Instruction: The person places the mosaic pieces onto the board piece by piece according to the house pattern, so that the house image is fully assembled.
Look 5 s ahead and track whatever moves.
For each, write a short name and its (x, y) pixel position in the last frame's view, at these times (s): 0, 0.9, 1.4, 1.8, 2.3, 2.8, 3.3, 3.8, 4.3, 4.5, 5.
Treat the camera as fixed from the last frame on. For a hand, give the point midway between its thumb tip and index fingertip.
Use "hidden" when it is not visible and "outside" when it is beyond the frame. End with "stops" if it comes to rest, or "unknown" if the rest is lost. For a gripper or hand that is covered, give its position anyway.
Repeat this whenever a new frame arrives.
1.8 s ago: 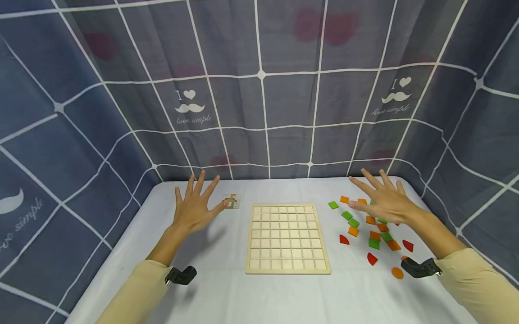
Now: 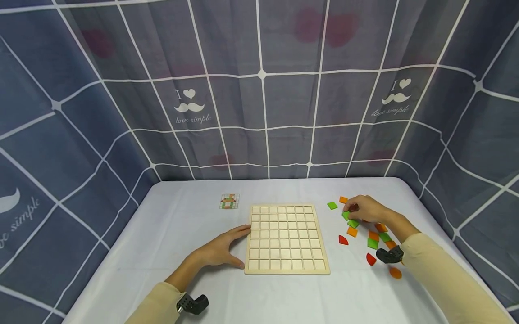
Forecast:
green square tile: (346, 215) (328, 221) (311, 229) (300, 237) (283, 248) (270, 259) (265, 262) stops
right hand: (346, 218) (329, 222) (313, 230) (301, 239) (284, 250) (269, 260) (263, 264) (263, 266) (264, 266) (267, 263) (287, 256)

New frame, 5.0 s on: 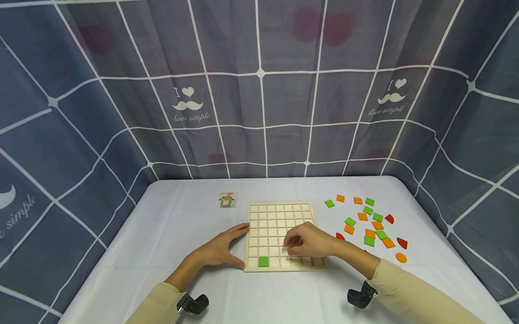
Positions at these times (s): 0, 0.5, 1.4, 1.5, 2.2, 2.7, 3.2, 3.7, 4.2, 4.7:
green square tile: (369, 241) (369, 241) (369, 241) (369, 241) (367, 242) (360, 239) (337, 234) (314, 235) (291, 238) (268, 248)
right hand: (286, 254) (316, 243) (369, 234) (369, 238) (368, 246) (360, 242) (338, 238) (315, 237) (292, 239) (267, 250)

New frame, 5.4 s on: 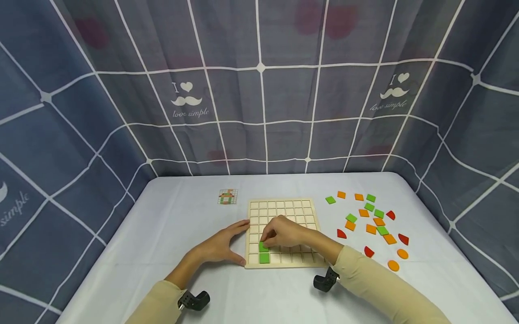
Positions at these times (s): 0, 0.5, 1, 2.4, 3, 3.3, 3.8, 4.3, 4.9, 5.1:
green square tile: (351, 218) (351, 218) (351, 218) (351, 218) (354, 217) (349, 217) (332, 217) (306, 221) (283, 227) (275, 230)
right hand: (260, 248) (261, 248) (269, 247) (350, 220) (355, 221) (351, 218) (333, 218) (309, 222) (284, 228) (276, 231)

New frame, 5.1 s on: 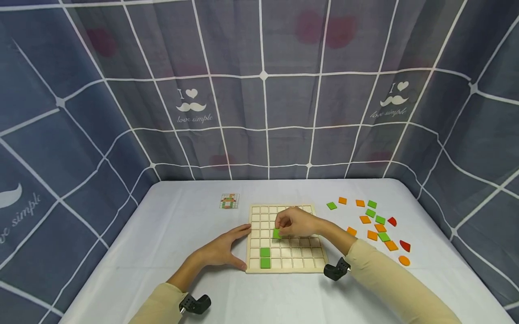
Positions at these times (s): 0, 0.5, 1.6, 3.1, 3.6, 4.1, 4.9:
green square tile: (277, 234) (266, 241) stops
right hand: (277, 235) (266, 241) (264, 243) (304, 236) (322, 230) (334, 229) (350, 237)

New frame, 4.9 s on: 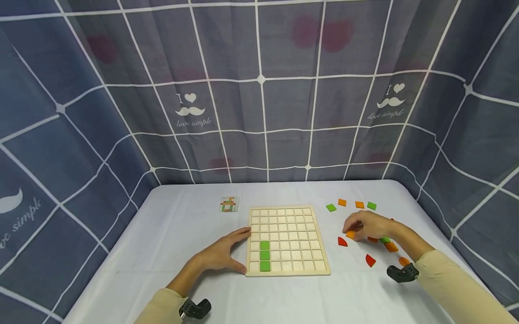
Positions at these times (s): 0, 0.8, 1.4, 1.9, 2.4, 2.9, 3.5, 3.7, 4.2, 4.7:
orange square tile: (350, 234) (354, 233) (336, 237) (322, 241) (303, 245) (289, 255) (279, 261) (275, 262) stops
right hand: (349, 239) (352, 238) (336, 240) (323, 243) (302, 248) (287, 257) (277, 263) (274, 265) stops

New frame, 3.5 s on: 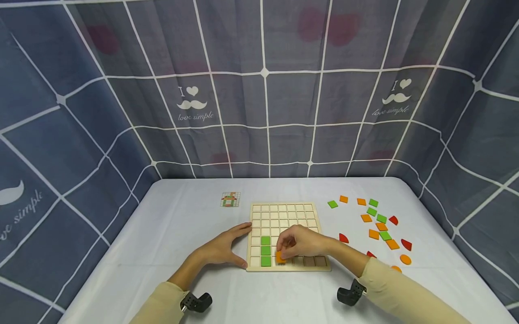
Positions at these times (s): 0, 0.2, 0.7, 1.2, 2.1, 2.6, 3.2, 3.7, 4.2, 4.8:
right hand: (278, 259) (275, 261) (273, 262) (274, 264) (278, 261) (290, 256) (306, 248) (317, 243) (328, 239) (353, 230)

